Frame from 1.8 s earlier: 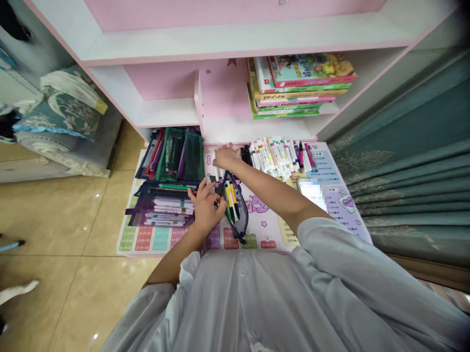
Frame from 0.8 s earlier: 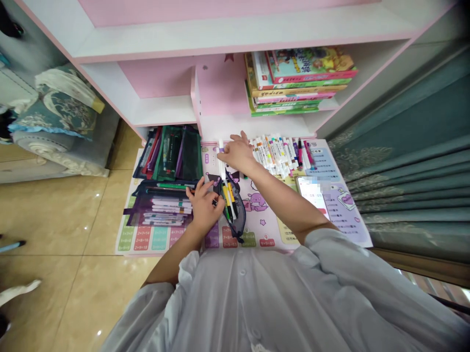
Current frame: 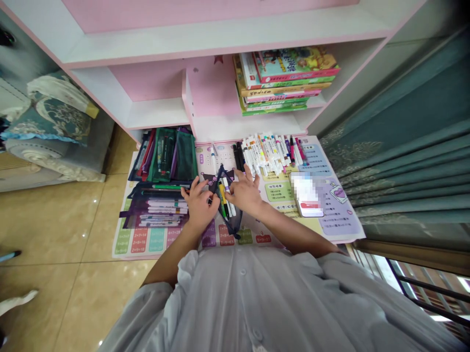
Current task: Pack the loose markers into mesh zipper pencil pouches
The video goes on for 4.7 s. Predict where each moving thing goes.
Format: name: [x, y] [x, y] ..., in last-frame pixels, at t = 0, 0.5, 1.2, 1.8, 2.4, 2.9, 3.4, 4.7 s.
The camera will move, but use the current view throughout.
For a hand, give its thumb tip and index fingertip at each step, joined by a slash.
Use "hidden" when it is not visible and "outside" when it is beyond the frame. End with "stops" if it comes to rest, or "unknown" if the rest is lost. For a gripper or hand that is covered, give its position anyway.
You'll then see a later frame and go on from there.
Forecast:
white marker with blue band: [214, 159] [214, 159] [214, 158] [214, 149] [227, 194] [227, 197] stops
white marker: hidden hidden hidden hidden [217, 155] [217, 155] [217, 155] [232, 191]
right hand: [225, 192]/[229, 192] [224, 179]/[226, 181] [209, 161]/[217, 149] [210, 149]/[215, 148] [225, 193]/[230, 198] [224, 198]/[227, 199] [222, 166]/[225, 168] [231, 192]/[234, 198]

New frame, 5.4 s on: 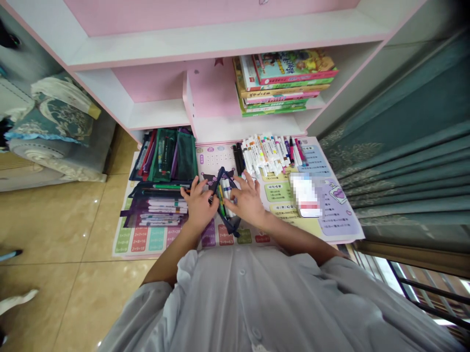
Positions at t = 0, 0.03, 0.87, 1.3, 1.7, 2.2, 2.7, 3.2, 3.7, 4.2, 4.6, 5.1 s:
navy mesh zipper pouch: [228, 202] [228, 203] [230, 209] [244, 209] [245, 203] [248, 199] [236, 197] stops
left hand: [214, 196]/[215, 198] [214, 196]/[215, 198] [219, 197]/[220, 198] [232, 220]/[225, 203] [221, 208]/[221, 207] [248, 204]/[243, 199] [267, 199]/[264, 199] [269, 198]/[268, 198] [268, 198]/[268, 200] [261, 194]/[262, 198] [260, 197]/[260, 198] [264, 200]/[261, 202]
right hand: [227, 197]/[231, 200] [229, 194]/[232, 196] [246, 181]/[241, 184] [272, 192]/[267, 193] [271, 197]/[268, 198] stops

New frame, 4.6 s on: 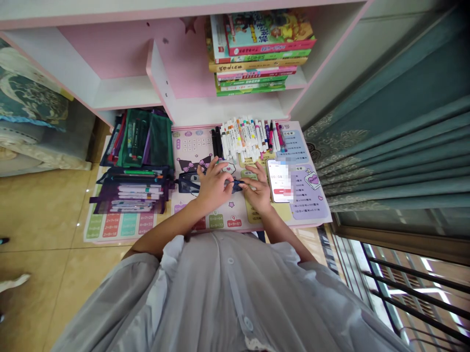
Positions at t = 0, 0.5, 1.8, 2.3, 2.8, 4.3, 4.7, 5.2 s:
left hand: [230, 183]/[230, 184] [234, 186]/[232, 188] [229, 182]/[229, 187] [225, 182]/[224, 188] [220, 183]/[220, 188] [207, 182]/[206, 187] [201, 181]/[202, 186] [198, 181]/[198, 186]

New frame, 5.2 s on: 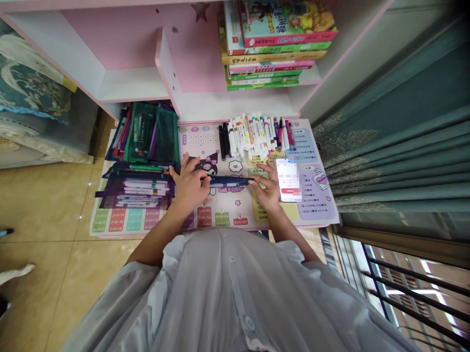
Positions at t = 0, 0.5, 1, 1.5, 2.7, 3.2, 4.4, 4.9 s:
navy mesh zipper pouch: [218, 182] [217, 181] [216, 182] [215, 181] [215, 181] [214, 180] [143, 171] [141, 167]
left hand: [206, 178]/[206, 183] [203, 178]/[203, 183] [199, 177]/[198, 182] [194, 177]/[194, 182] [184, 175]/[183, 178] [183, 177]/[181, 177] [111, 159]/[112, 164] [110, 156]/[111, 163]
right hand: [250, 181]/[249, 179] [251, 181]/[250, 179] [251, 180]/[250, 179] [251, 180]/[250, 179] [253, 180]/[251, 178] [253, 180]/[252, 178] [172, 157]/[180, 163] [165, 149]/[174, 155]

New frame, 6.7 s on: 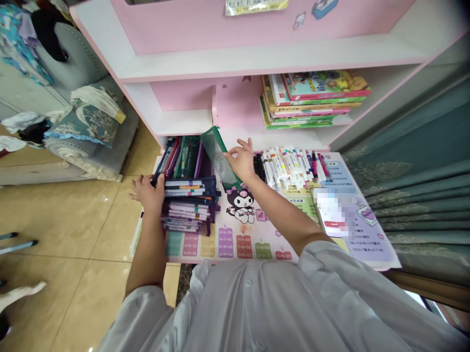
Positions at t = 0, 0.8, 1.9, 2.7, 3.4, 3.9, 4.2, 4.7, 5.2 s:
green mesh zipper pouch: [221, 159] [261, 199] [258, 212] [259, 198] [253, 202] [251, 208] [254, 207] [250, 205] [249, 204]
left hand: [162, 176]/[156, 177] [250, 196]/[244, 188] [254, 214]/[249, 218] [257, 214]/[254, 218] [255, 214]/[253, 219] [245, 206]/[243, 210] [244, 202]/[241, 210] stops
right hand: [224, 153]/[226, 157] [284, 202]/[285, 204] [266, 209]/[266, 211] [258, 205]/[256, 207] [256, 214]/[255, 214] [259, 220]/[260, 224] [266, 218]/[266, 221] [261, 181]/[263, 183] [254, 175]/[257, 172]

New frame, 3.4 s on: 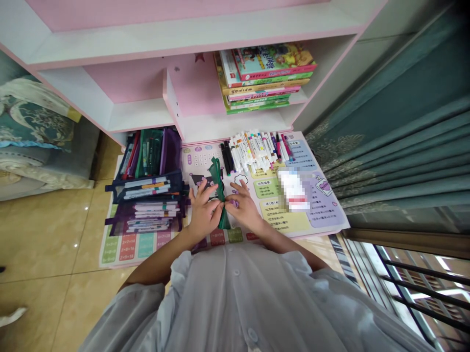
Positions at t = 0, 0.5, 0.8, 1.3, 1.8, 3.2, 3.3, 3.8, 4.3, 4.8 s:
black marker: [225, 159] [225, 159] [225, 159] [225, 159] [221, 156] [204, 157] [204, 157] [204, 156] [216, 149] [213, 185]
left hand: [220, 204]/[220, 209] [212, 197]/[210, 202] [210, 194]/[208, 202] [211, 193]/[209, 200] [210, 192]/[208, 201] stops
right hand: [224, 204]/[224, 203] [227, 209]/[227, 213] [234, 206]/[234, 209] [227, 170]/[229, 172] [222, 165]/[225, 161] [219, 169]/[219, 172] [216, 162]/[217, 164] [205, 161]/[208, 157] [215, 152]/[217, 154] [213, 193]/[217, 197]

